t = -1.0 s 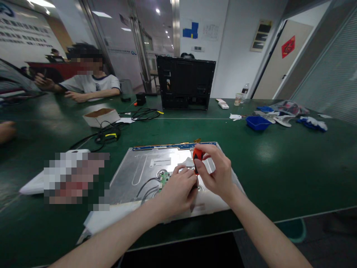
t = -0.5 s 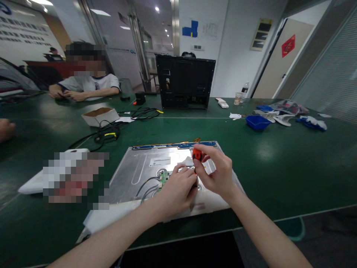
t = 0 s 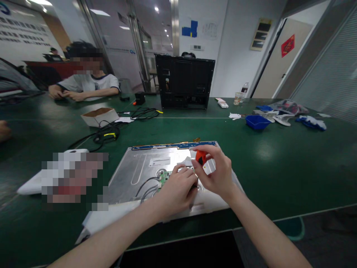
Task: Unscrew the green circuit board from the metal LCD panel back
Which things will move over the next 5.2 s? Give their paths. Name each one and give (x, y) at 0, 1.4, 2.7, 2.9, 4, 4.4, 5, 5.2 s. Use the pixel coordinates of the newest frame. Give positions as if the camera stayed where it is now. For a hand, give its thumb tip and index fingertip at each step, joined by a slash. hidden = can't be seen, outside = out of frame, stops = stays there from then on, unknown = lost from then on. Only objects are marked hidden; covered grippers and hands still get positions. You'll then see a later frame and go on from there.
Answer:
orange-handled screwdriver: (200, 162) (196, 163) (199, 160) (199, 160) (198, 163) (199, 162) (208, 161) (209, 160)
right hand: (194, 162)/(195, 152) (191, 165)/(191, 152) (197, 163)/(194, 150) (198, 163)/(195, 150) (195, 163)/(192, 153) (194, 164)/(194, 152) (205, 161)/(205, 151) (207, 159)/(207, 149)

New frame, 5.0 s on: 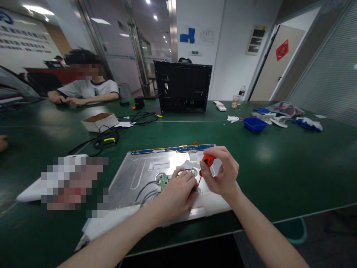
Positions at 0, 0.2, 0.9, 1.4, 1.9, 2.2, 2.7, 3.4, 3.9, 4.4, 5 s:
orange-handled screwdriver: (206, 164) (207, 163) (221, 147) (205, 174) (218, 169) (230, 165) (255, 156) (248, 156) (245, 154) (262, 165) (244, 166)
metal LCD panel with green circuit board: (169, 177) (169, 177) (169, 177) (172, 181) (192, 177) (209, 173) (232, 166) (250, 160) (252, 161) (256, 157) (256, 157)
left hand: (194, 192)/(199, 190) (195, 192)/(197, 191) (145, 184)/(146, 175) (128, 208)/(137, 190) (159, 208)/(164, 187) (188, 205)/(187, 184) (223, 193)/(214, 175) (243, 183)/(236, 170) (240, 190)/(237, 173) (226, 189)/(220, 161) (228, 183)/(222, 168)
right hand: (203, 164)/(203, 154) (205, 162)/(205, 153) (214, 149)/(211, 141) (201, 174)/(203, 180) (212, 167)/(215, 173) (226, 165)/(227, 169) (252, 156)/(252, 159) (243, 157)/(245, 159) (241, 156)/(241, 157) (254, 168)/(255, 172) (237, 165)/(237, 167)

